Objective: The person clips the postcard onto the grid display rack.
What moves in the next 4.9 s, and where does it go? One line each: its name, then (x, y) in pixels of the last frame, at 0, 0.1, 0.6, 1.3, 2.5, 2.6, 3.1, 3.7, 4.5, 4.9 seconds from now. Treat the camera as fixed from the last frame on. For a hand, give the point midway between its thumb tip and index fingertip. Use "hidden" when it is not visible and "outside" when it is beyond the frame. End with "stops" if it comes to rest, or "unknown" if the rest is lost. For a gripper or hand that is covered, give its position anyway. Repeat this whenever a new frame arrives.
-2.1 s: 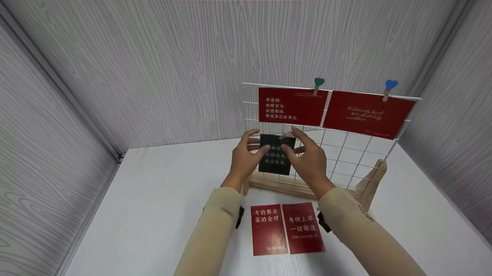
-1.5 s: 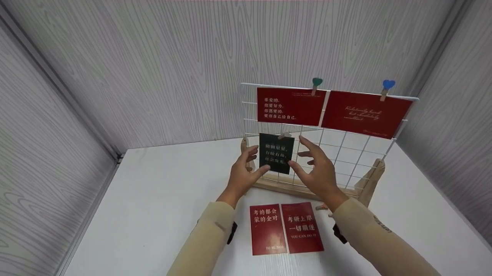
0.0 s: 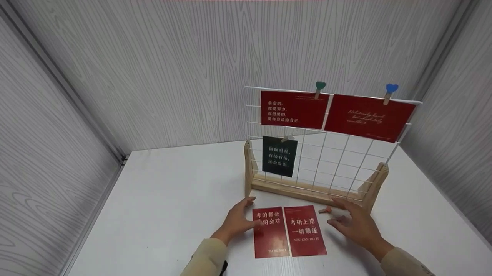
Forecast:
red postcard reading 考的都会 蒙的全对: (271, 232) (271, 232) (271, 232) (271, 232) (270, 228) (270, 226) (275, 215) (288, 202) (301, 185) (308, 178)
wooden clip with pink heart: (337, 218) (337, 218) (337, 218) (334, 220) (324, 210) (323, 207) (323, 193) (323, 175) (330, 153) (333, 148)
left hand: (256, 205) (257, 207) (256, 211) (257, 211) (254, 203) (254, 201) (261, 190) (273, 177) (286, 161) (294, 154)
right hand: (326, 205) (327, 208) (330, 212) (328, 215) (319, 202) (319, 200) (319, 188) (322, 170) (331, 148) (335, 143)

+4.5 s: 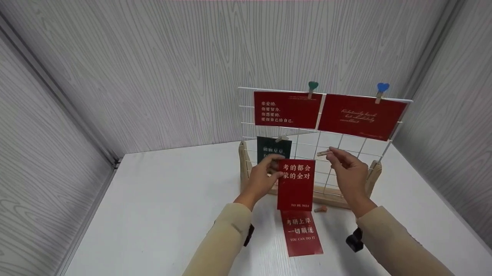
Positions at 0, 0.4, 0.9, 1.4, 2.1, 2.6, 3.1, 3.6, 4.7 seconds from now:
red postcard reading 考的都会 蒙的全对: (296, 185) (303, 177) (310, 172) (312, 168) (311, 164) stops
wooden clip with pink heart: (324, 153) (327, 147) (326, 145) (325, 145) (321, 143) stops
left hand: (281, 161) (289, 154) (298, 150) (299, 144) (298, 142) (297, 143) (292, 157) (286, 178) (286, 209)
right hand: (325, 147) (329, 142) (328, 140) (327, 139) (321, 136) (323, 141) (329, 150) (325, 177) (321, 205)

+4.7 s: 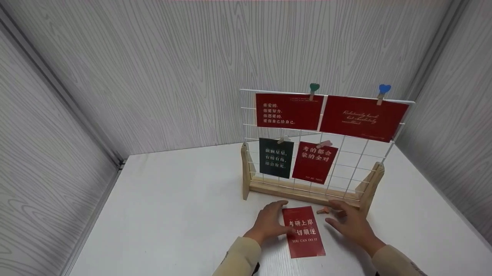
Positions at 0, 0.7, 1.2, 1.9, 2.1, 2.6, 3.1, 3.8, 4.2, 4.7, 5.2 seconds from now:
red postcard reading 考研上岸 YOU CAN DO IT: (304, 232) (304, 233) (303, 233) (304, 231) (306, 228) (312, 220) (321, 208) (337, 186) (347, 181) (354, 176) (357, 173)
wooden clip with orange heart: (323, 211) (322, 212) (320, 216) (322, 208) (324, 207) (328, 200) (334, 188) (355, 171) (366, 160) (376, 153) (376, 149)
left hand: (288, 211) (287, 213) (287, 214) (284, 208) (286, 204) (296, 195) (305, 182) (321, 161) (331, 155) (340, 151) (343, 148)
right hand: (323, 207) (317, 208) (316, 212) (319, 208) (322, 206) (326, 196) (335, 184) (354, 164) (367, 157) (379, 148) (380, 144)

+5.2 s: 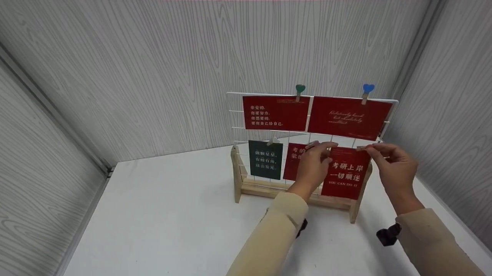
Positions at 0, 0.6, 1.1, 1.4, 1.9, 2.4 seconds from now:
left hand: (332, 148) (331, 146) (331, 145) (333, 145) (329, 151) (304, 160)
right hand: (367, 143) (356, 141) (357, 141) (359, 142) (370, 141) (376, 138)

